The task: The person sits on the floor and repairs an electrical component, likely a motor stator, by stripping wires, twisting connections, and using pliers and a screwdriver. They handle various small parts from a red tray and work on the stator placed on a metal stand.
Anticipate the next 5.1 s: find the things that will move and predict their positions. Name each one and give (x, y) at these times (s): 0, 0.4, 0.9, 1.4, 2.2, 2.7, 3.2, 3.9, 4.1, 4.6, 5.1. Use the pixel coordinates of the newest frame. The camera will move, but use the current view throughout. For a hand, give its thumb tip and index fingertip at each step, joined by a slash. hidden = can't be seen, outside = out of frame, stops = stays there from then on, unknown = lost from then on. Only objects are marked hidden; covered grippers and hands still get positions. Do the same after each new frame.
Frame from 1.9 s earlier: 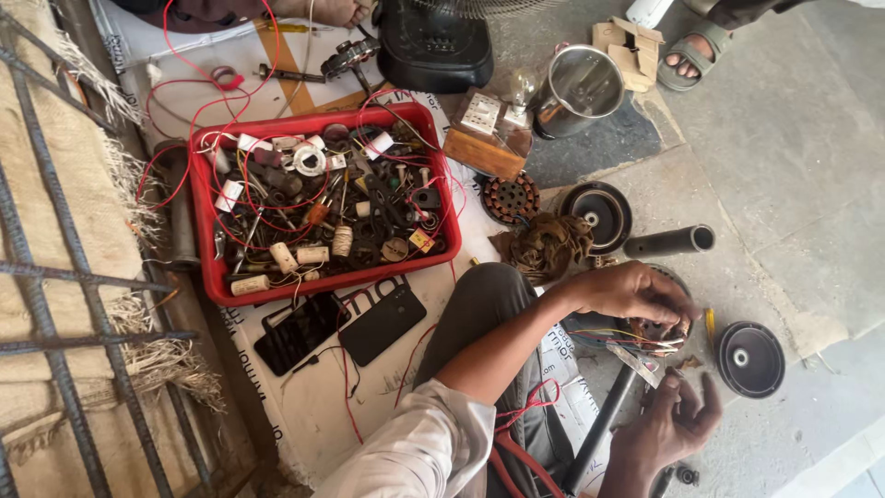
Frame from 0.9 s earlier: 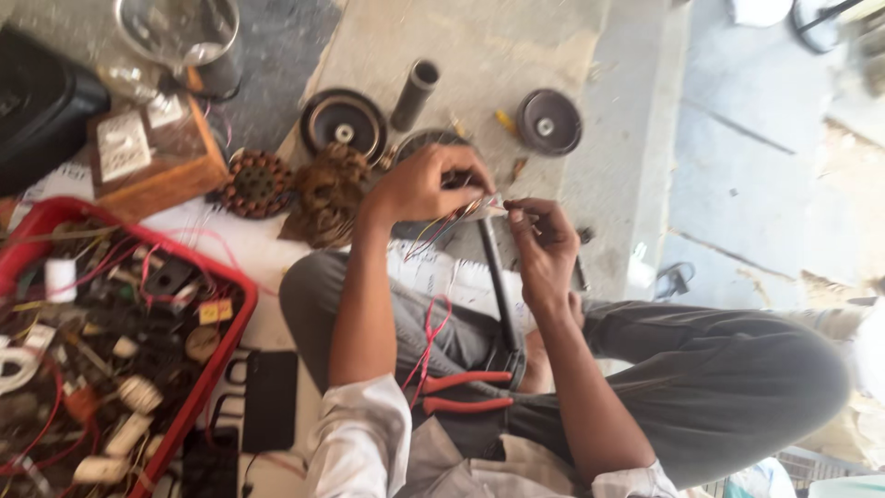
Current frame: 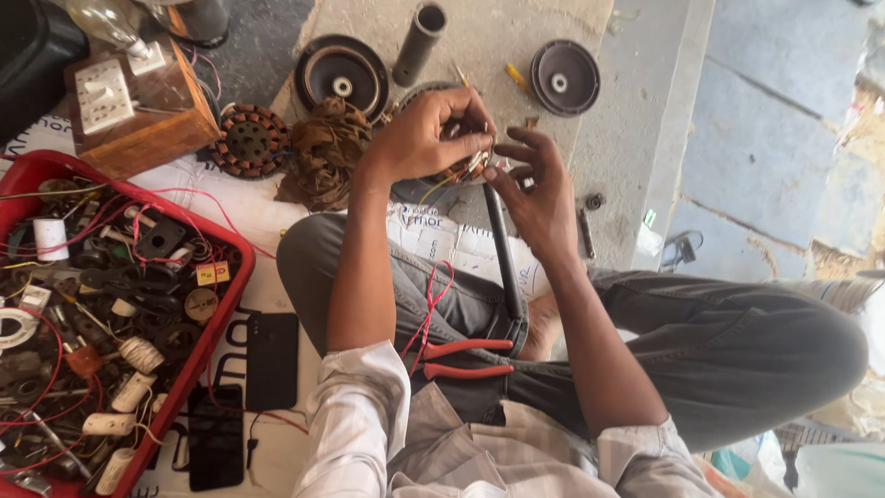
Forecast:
copper-wound stator with lead wires: (463, 152) (462, 154) (453, 149) (451, 157) (449, 154) (454, 154) (451, 156) (448, 148) (460, 156) (416, 145) (408, 142)
left hand: (488, 146)/(488, 136) (491, 154)/(483, 140) (485, 140)/(479, 133) (474, 126)/(473, 122) (479, 131)/(469, 129) (485, 132)/(480, 127) (487, 127)/(486, 121) (482, 129)/(478, 122) (483, 125)/(488, 90) (455, 107)/(444, 95) (449, 100)/(438, 92)
right hand: (485, 169)/(510, 130) (490, 154)/(503, 135) (466, 163)/(477, 149) (486, 152)/(488, 142) (499, 147)/(529, 117) (491, 140)/(494, 128) (484, 146)/(492, 137) (505, 134)/(501, 136) (491, 156)/(491, 121) (457, 112)/(471, 103) (439, 130)/(446, 119)

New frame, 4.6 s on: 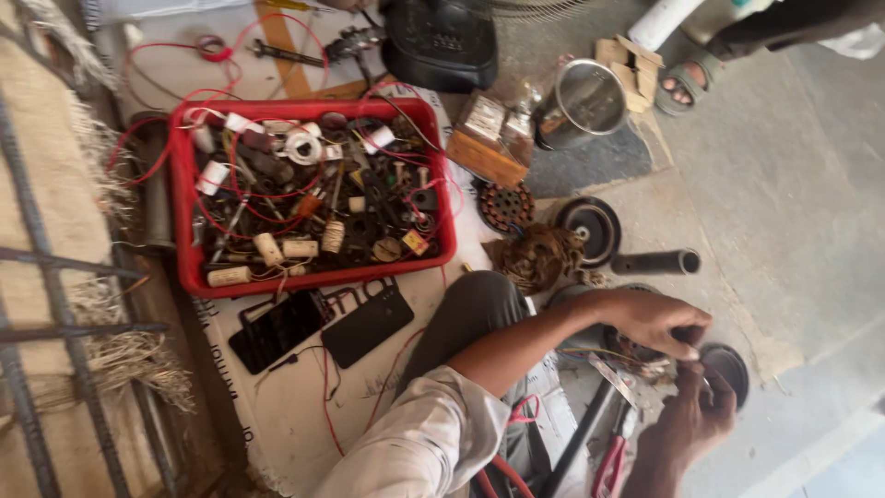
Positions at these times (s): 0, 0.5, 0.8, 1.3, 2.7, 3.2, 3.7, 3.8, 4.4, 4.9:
copper-wound stator with lead wires: (639, 349) (637, 342) (638, 345) (677, 362) (683, 372) (683, 372) (683, 372) (683, 372) (695, 391) (691, 395)
thin white tying thread: hidden hidden hidden (696, 372) (663, 364) (672, 378) (662, 372) (656, 371) hidden hidden
left hand: (689, 357)/(684, 343) (690, 350)/(683, 337) (697, 362)/(692, 344) (710, 374)/(702, 362) (693, 327)/(683, 323) (710, 353)/(702, 348) (703, 349)/(694, 337) (703, 349)/(695, 338) (699, 386)/(705, 379) (689, 382)/(702, 381)
right hand: (693, 363)/(704, 367) (669, 359)/(677, 357) (661, 364)/(679, 367) (702, 384)/(708, 394) (691, 438)/(679, 438) (712, 438)/(695, 432) (687, 425)/(668, 434) (682, 424)/(663, 433) (679, 404)/(674, 399) (676, 398)/(670, 399)

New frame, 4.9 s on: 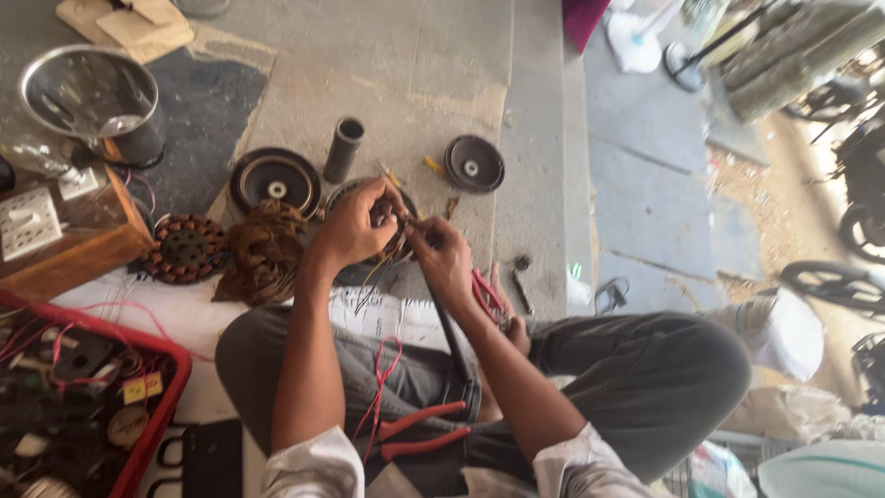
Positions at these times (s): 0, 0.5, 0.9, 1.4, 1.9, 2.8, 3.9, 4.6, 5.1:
copper-wound stator with lead wires: (391, 238) (382, 237) (382, 221) (374, 233) (371, 232) (380, 237) stops
thin white tying thread: hidden hidden hidden (410, 231) (406, 240) hidden (404, 214) (400, 220) (396, 226)
left hand: (394, 218)/(396, 207) (391, 227)/(390, 214) (387, 233)/(382, 224) (405, 222)/(394, 224) (396, 202)/(386, 216) (390, 200)/(384, 207) (396, 220)/(399, 192) (386, 214)/(392, 213) (375, 212)/(378, 208)
right hand: (409, 229)/(410, 230) (402, 247)/(412, 234) (412, 245)/(427, 245) (445, 211)/(432, 228) (444, 214)/(431, 232) (438, 221)/(432, 247) (437, 227)/(433, 210) (437, 221)/(423, 230) (432, 216)/(425, 233)

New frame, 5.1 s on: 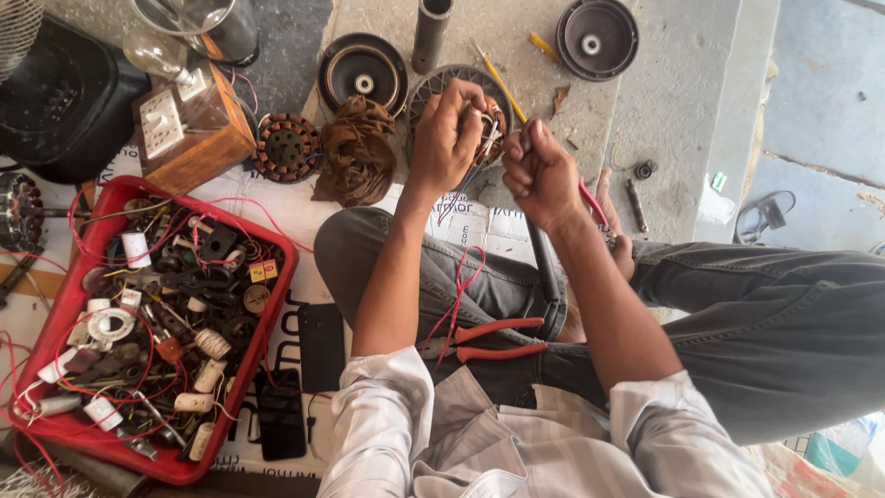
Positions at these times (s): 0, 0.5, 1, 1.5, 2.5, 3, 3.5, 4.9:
copper-wound stator with lead wires: (478, 131) (479, 133) (479, 128) (463, 122) (436, 112) (435, 117) (443, 111) (485, 112)
left hand: (476, 110)/(480, 105) (472, 113)/(472, 106) (463, 112)/(476, 107) (474, 158)/(465, 133) (423, 118)/(423, 92) (425, 119)/(411, 102) (457, 129)/(457, 113) (487, 123)/(479, 113)
right hand: (542, 120)/(530, 140) (542, 128)/(531, 150) (520, 137)/(518, 121) (496, 137)/(496, 124) (490, 131)/(492, 114) (512, 95)/(503, 108) (514, 101)/(498, 95) (504, 126)/(516, 130)

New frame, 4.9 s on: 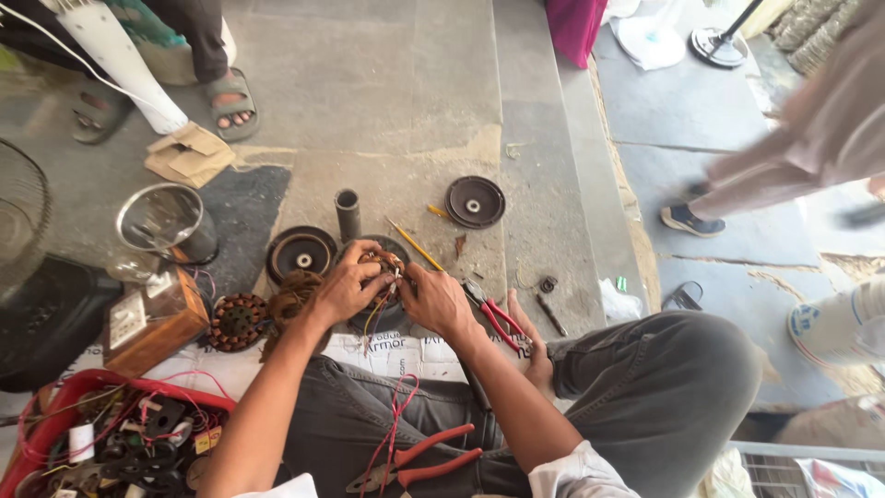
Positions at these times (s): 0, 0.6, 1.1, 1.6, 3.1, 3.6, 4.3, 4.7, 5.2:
copper-wound stator with lead wires: (386, 274) (382, 271) (378, 268) (369, 288) (364, 281) stops
left hand: (391, 281)/(385, 276) (381, 274)/(378, 274) (384, 270)/(372, 264) (375, 277)/(375, 270) (384, 294)/(374, 249) (386, 285)/(385, 275) (377, 285)/(377, 275) (389, 289)/(370, 250) (387, 286)/(383, 278)
right hand: (400, 281)/(412, 282) (401, 282)/(403, 275) (394, 278)/(402, 278) (397, 293)/(400, 286) (399, 286)/(407, 251) (399, 286)/(404, 258) (408, 274)/(408, 266) (394, 283)/(396, 268) (394, 281)/(403, 270)

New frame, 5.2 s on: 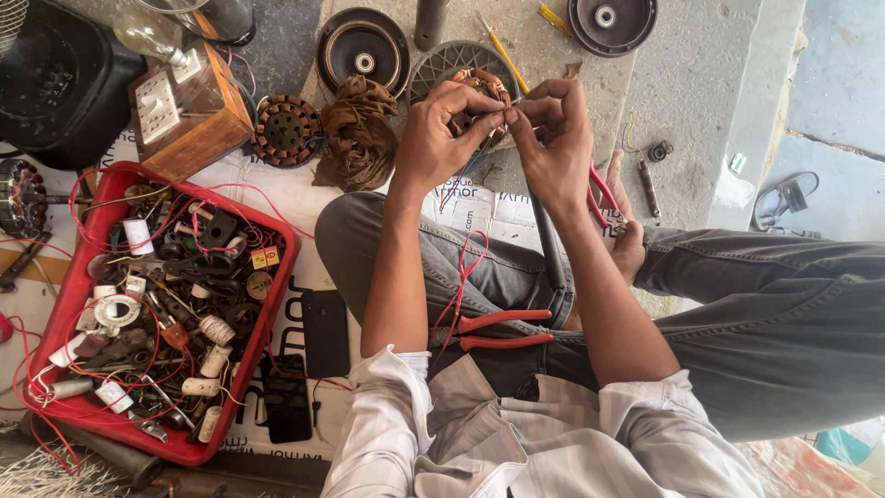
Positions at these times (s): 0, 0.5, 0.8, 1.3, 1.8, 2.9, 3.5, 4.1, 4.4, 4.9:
thin white tying thread: (506, 108) (505, 113) (502, 126) (500, 127) (499, 126) (520, 121) (488, 98) (480, 119) (477, 116) (473, 127)
left hand: (502, 119)/(498, 106) (500, 119)/(501, 103) (498, 119)/(500, 104) (497, 120)/(500, 105) (497, 119)/(499, 105) (505, 101)/(506, 92) (460, 82)/(459, 70) (451, 82)/(445, 83) stops
right hand: (512, 113)/(527, 99) (515, 115)/(518, 109) (503, 140)/(510, 122) (491, 142)/(512, 121) (496, 138)/(512, 120) (550, 113)/(541, 109) (574, 129)/(567, 130) (566, 127)/(565, 126) (563, 132)/(563, 131) (559, 133)/(551, 139)

